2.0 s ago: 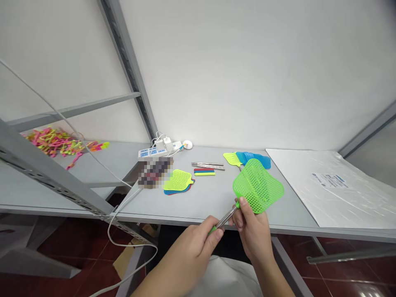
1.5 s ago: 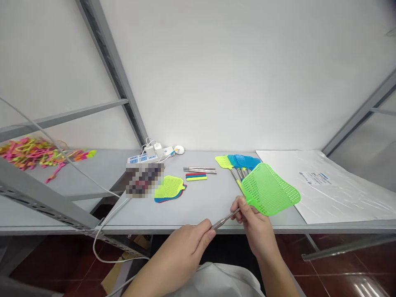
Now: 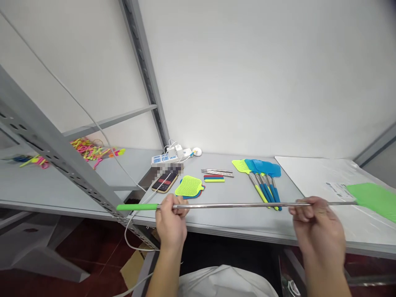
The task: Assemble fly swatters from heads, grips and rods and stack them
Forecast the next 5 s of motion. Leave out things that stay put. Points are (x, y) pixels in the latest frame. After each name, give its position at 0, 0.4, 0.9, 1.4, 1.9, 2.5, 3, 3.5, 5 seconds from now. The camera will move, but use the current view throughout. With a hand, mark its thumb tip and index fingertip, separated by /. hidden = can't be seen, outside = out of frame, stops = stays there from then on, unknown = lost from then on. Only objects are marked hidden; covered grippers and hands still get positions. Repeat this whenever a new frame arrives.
green fly swatter: (260, 205) (261, 205) (246, 202) (263, 207) (289, 218) (304, 215) (302, 212) (314, 222) (268, 197)
left hand: (171, 194)/(171, 215) (153, 192)/(157, 211) (148, 191)/(159, 206) (175, 194)/(182, 206) (211, 213)/(233, 211) (177, 193)/(187, 196) (171, 194)/(172, 202) (210, 203)/(210, 210) (237, 203)/(240, 205)
right hand: (317, 199)/(312, 203) (339, 198)/(329, 201) (310, 198)/(291, 199) (349, 198)/(337, 205) (271, 208)/(250, 206) (267, 203)/(248, 197) (269, 203)/(251, 196) (246, 210)/(227, 203) (250, 200)/(242, 193)

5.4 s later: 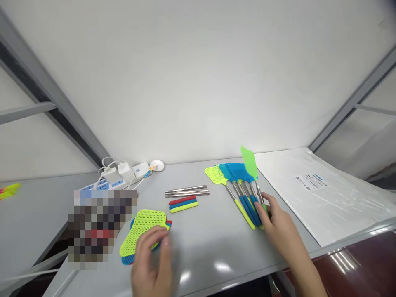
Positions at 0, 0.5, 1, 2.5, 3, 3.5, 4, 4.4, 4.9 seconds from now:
green fly swatter: (256, 183) (237, 185) (231, 187) (235, 193) stops
lime yellow grip: (184, 208) (184, 208) (184, 208) (190, 209) (209, 232) outside outside outside (169, 263)
telescopic metal rod: hidden (186, 193) (186, 193) hidden (269, 216) outside outside outside (207, 234)
right hand: (256, 205)/(257, 196) (243, 194)/(243, 192) (233, 190)/(232, 189) unknown

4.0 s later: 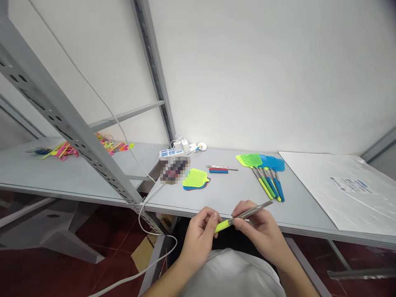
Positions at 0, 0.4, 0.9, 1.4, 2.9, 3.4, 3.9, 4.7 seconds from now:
lime yellow swatter head: (196, 177) (196, 177) (196, 177) (196, 177) (258, 165) (281, 172) (289, 185) (291, 180)
lime yellow grip: (222, 226) (223, 210) (213, 168) (187, 179) (209, 191) hidden hidden (237, 218)
telescopic metal rod: (251, 212) (250, 196) (239, 155) (196, 171) (220, 182) hidden hidden (255, 205)
left hand: (218, 212)/(219, 227) (222, 199)/(226, 212) (197, 161)/(215, 164) (184, 179)/(192, 181) (210, 188)/(217, 198) unknown
right hand: (237, 219)/(235, 218) (254, 184)/(249, 203) (245, 147)/(240, 164) (192, 163)/(187, 176) (257, 170)/(256, 169) (280, 179)/(278, 175) (281, 189)/(277, 200) (264, 193)/(267, 212)

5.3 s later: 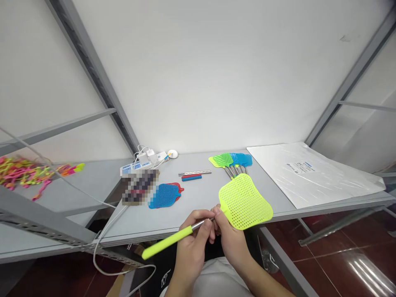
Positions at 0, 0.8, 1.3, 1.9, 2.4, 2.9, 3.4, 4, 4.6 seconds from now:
lime yellow swatter head: (244, 201) (310, 219) (333, 175) (353, 173) (341, 167) (357, 168) (297, 180) (285, 167) (247, 189)
lime yellow grip: (168, 243) (159, 223) (102, 227) (98, 228) (97, 227) (104, 226) (156, 226) (148, 218) (176, 216)
telescopic metal rod: (204, 222) (226, 219) (225, 198) (230, 198) (230, 195) (232, 197) (229, 203) (216, 193) (206, 205)
left hand: (206, 220)/(211, 216) (192, 215)/(201, 219) (136, 211)/(146, 215) (135, 212)/(150, 214) (133, 212)/(139, 211) (105, 222)/(127, 218) (157, 215)/(174, 215) (155, 207)/(166, 208) (155, 206)/(163, 222)
right hand: (215, 206)/(218, 228) (214, 209)/(220, 232) (277, 175)/(277, 196) (257, 181)/(259, 202) (267, 176)/(263, 193) (286, 176)/(271, 185) (239, 192)/(223, 194) (277, 180)/(252, 169) (249, 189)/(245, 189)

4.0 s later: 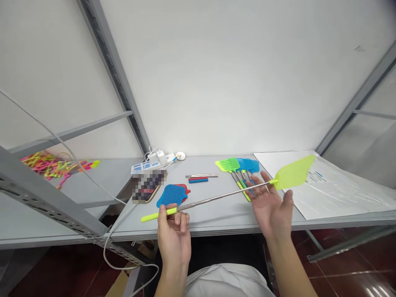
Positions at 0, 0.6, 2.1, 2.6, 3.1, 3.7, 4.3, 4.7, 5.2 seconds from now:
lime yellow swatter head: (295, 173) (255, 194) (240, 161) stops
lime yellow grip: (159, 214) (184, 215) (254, 188) stops
telescopic metal rod: (224, 196) (214, 206) (246, 173) stops
telescopic metal rod: (202, 177) (202, 177) (202, 177) (202, 177) (198, 178) (226, 177) (264, 176) (275, 198) (258, 216)
blue grip: (199, 181) (199, 181) (199, 181) (199, 181) (199, 181) (198, 183) (200, 186) (215, 197) (207, 230)
left hand: (165, 205)/(175, 207) (164, 204)/(172, 220) unknown
right hand: (287, 187)/(261, 174) (257, 193)/(253, 193) (246, 174)/(250, 179) (235, 170)/(239, 174) (201, 173)/(204, 176) unknown

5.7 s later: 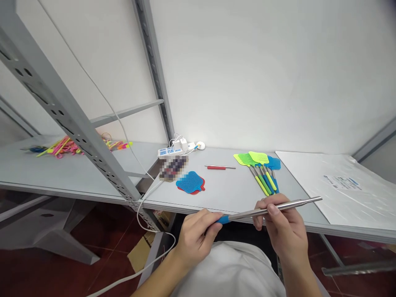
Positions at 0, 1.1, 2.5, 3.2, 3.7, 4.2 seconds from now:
telescopic metal rod: (274, 208) (242, 217) (182, 180) (171, 183) (216, 196) (235, 205)
blue grip: (222, 220) (216, 225) (183, 207) (175, 208) (203, 218) (218, 223)
blue swatter head: (191, 181) (191, 181) (190, 186) (194, 183) (248, 172) (266, 183)
left hand: (216, 225)/(224, 217) (212, 212)/(215, 224) (179, 189)/(189, 199) (171, 193)/(179, 197) (208, 207)/(210, 213) (229, 214)/(230, 223)
right hand: (271, 204)/(264, 207) (224, 229)/(223, 223) (188, 173)/(188, 169) (185, 185)/(194, 166) (251, 169)/(244, 158) (275, 186)/(257, 167)

